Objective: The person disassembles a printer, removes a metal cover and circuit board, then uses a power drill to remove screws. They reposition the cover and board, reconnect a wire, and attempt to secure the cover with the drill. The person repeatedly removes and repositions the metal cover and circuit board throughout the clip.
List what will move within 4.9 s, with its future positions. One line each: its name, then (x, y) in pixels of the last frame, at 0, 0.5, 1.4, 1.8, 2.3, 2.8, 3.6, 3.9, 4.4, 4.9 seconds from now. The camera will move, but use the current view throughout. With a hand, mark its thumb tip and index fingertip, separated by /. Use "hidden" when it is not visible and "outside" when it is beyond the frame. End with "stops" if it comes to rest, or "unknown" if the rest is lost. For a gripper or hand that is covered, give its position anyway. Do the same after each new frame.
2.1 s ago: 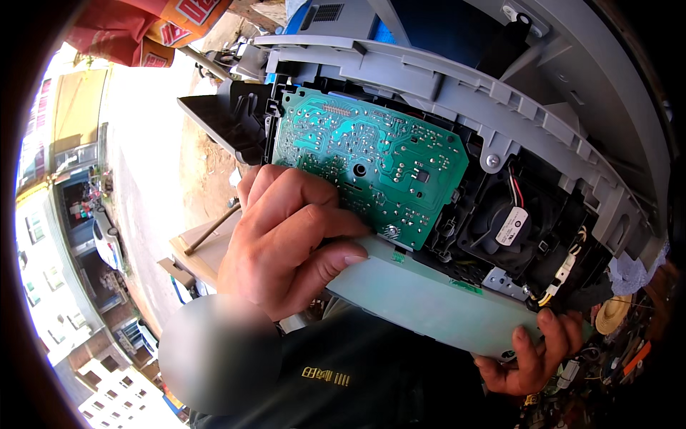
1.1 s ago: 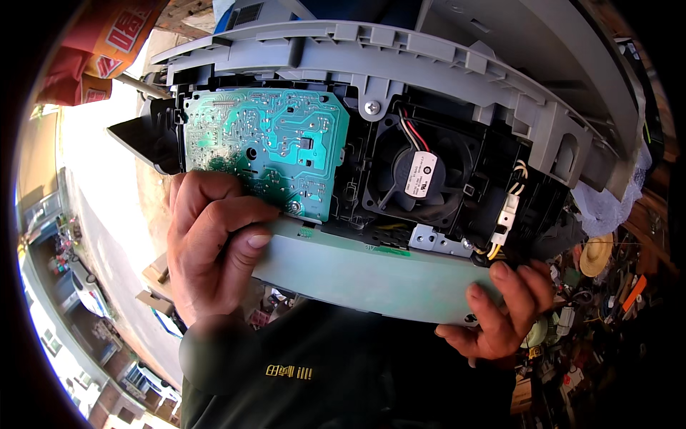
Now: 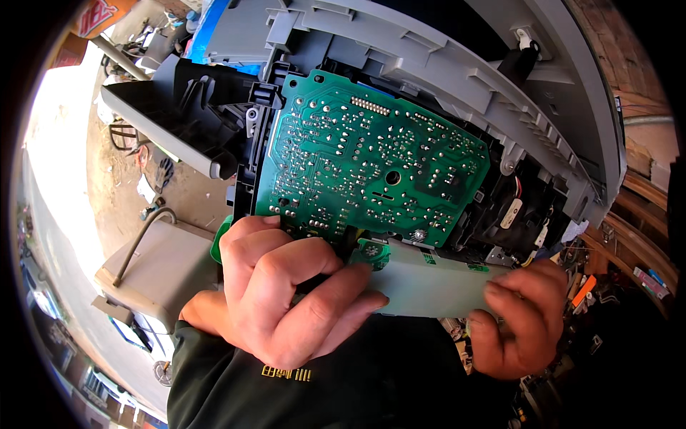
long pale green circuit board: (439, 285) (404, 283) (399, 276) (394, 288) (462, 290) (458, 289) (476, 299) (472, 295) stops
left hand: (380, 306)/(359, 265) (374, 301)/(372, 263) (376, 300)/(370, 268) (365, 279)/(373, 252) (381, 306)/(412, 286) (422, 312)/(466, 297) (463, 296)/(499, 286) (457, 294)/(494, 286) (454, 293)/(489, 285) (453, 295)/(488, 287)
right hand: (467, 316)/(488, 293) (417, 278)/(428, 248) (412, 274)/(421, 251) (417, 259)/(428, 237) (504, 304)/(526, 293) (505, 298)/(521, 294) (476, 305)/(484, 301) (473, 304)/(482, 301) (487, 295)/(498, 293) (489, 292)/(500, 289)

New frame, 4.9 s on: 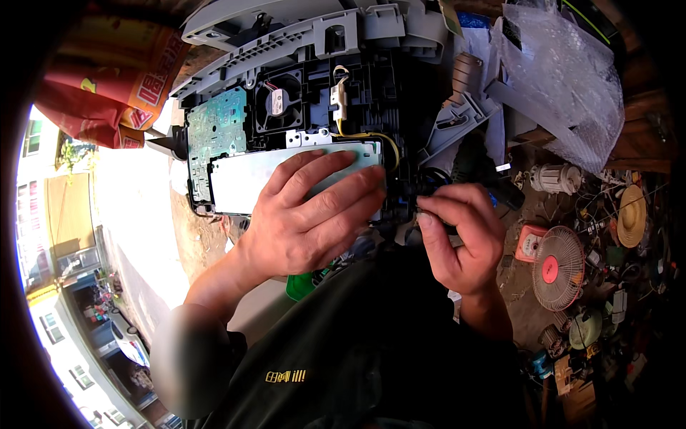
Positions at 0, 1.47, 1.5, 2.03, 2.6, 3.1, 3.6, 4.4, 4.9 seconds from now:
left hand: (351, 219)/(374, 194) (346, 219)/(372, 189) (347, 218)/(372, 189) (355, 217)/(379, 182) (362, 221)/(363, 181) (365, 210)/(372, 171) (344, 228)/(335, 191) (321, 272)/(318, 261) (320, 272)/(320, 261)
right hand: (421, 214)/(423, 202) (413, 213)/(418, 197) (413, 213)/(418, 196) (415, 225)/(418, 212) (424, 234)/(426, 223) (431, 241)/(433, 231) (510, 185)/(511, 178) (453, 117)/(464, 96) (478, 93)/(485, 84)

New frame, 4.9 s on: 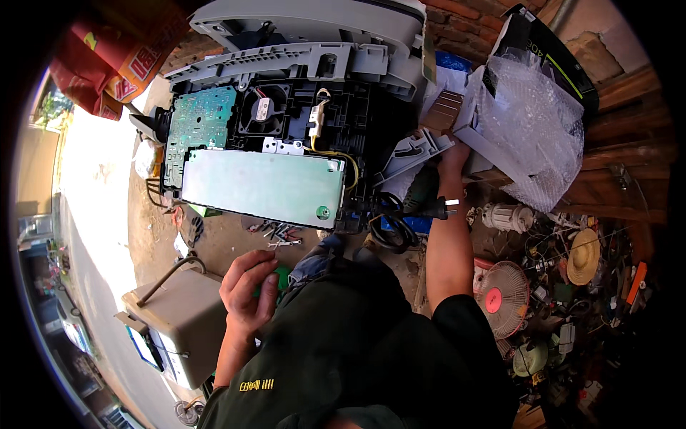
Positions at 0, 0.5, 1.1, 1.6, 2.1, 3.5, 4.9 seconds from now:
ribbed metal cover: (441, 116) (456, 170) (507, 290) (209, 243) (194, 185) (196, 200) (215, 200)
left hand: (272, 273)/(273, 263) (289, 275)/(294, 264) (314, 305)/(317, 299) (262, 222)/(255, 163) (217, 184)/(227, 121) (204, 201)/(213, 152) (201, 198)/(209, 156)
right hand: (444, 129)/(452, 122) (464, 182)/(458, 170) (533, 310)/(530, 266) (363, 198)/(346, 142) (338, 212)/(312, 115) (355, 226)/(336, 162) (361, 229)/(345, 166)

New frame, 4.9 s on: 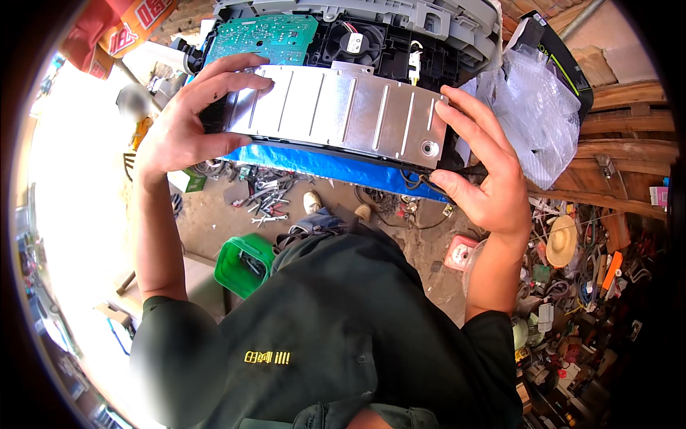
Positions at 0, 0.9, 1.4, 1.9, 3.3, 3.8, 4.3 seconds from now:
ribbed metal cover: (334, 109) (335, 116) (329, 127) (332, 137) (333, 102) (337, 103) (331, 101)
left hand: (236, 140)/(264, 86) (223, 154)/(239, 88) (233, 164)/(226, 82) (249, 173)/(230, 97) (243, 137)/(254, 73) (241, 138)/(253, 80) (234, 138)/(250, 82)
right hand: (435, 175)/(439, 111) (405, 186)/(454, 107) (400, 193)/(434, 101) (411, 210)/(439, 121) (438, 166)/(461, 95) (436, 164)/(454, 94) (433, 160)/(448, 93)

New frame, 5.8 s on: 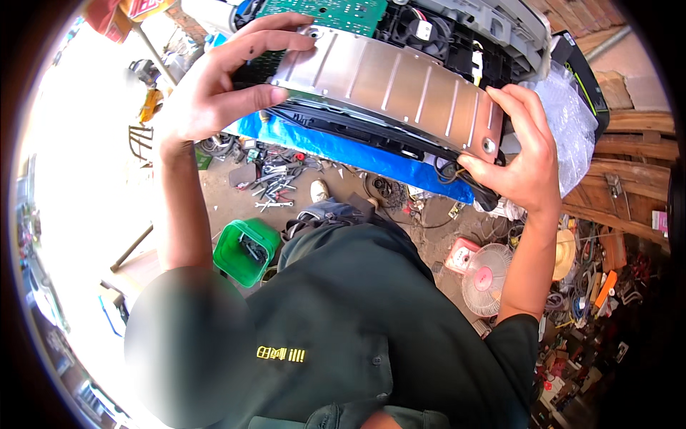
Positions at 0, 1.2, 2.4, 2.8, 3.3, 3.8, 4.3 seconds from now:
ribbed metal cover: (391, 86) (399, 88) (405, 101) (383, 109) (378, 126) (381, 132) (384, 127)
left hand: (279, 98)/(307, 48) (284, 105)/(312, 56) (347, 141)/(352, 66) (416, 174)/(454, 125) (418, 180)/(432, 139) (413, 180)/(429, 156) (422, 175)/(436, 152)
right hand: (470, 156)/(493, 93) (480, 163)/(496, 94) (463, 183)/(510, 104) (464, 189)/(501, 145) (451, 194)/(481, 156) (460, 200)/(476, 169) (461, 195)/(463, 162)

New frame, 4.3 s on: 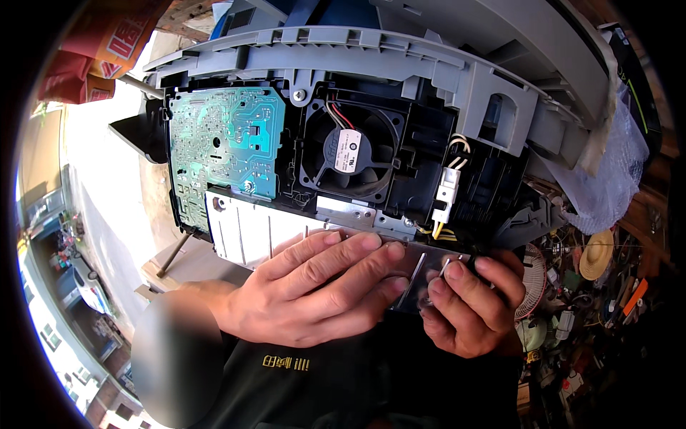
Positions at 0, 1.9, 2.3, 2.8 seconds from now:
ribbed metal cover: (330, 255) (267, 191) stops
dark green cordless drill: hidden (476, 173) (501, 205) (522, 314)
left hand: (371, 302)/(388, 283) (425, 337)/(432, 321) (431, 264)/(431, 255) (473, 179)/(463, 162)
right hand: (421, 311)/(427, 285) (477, 209)/(498, 190) (493, 236)/(515, 209) (498, 317)/(509, 305)

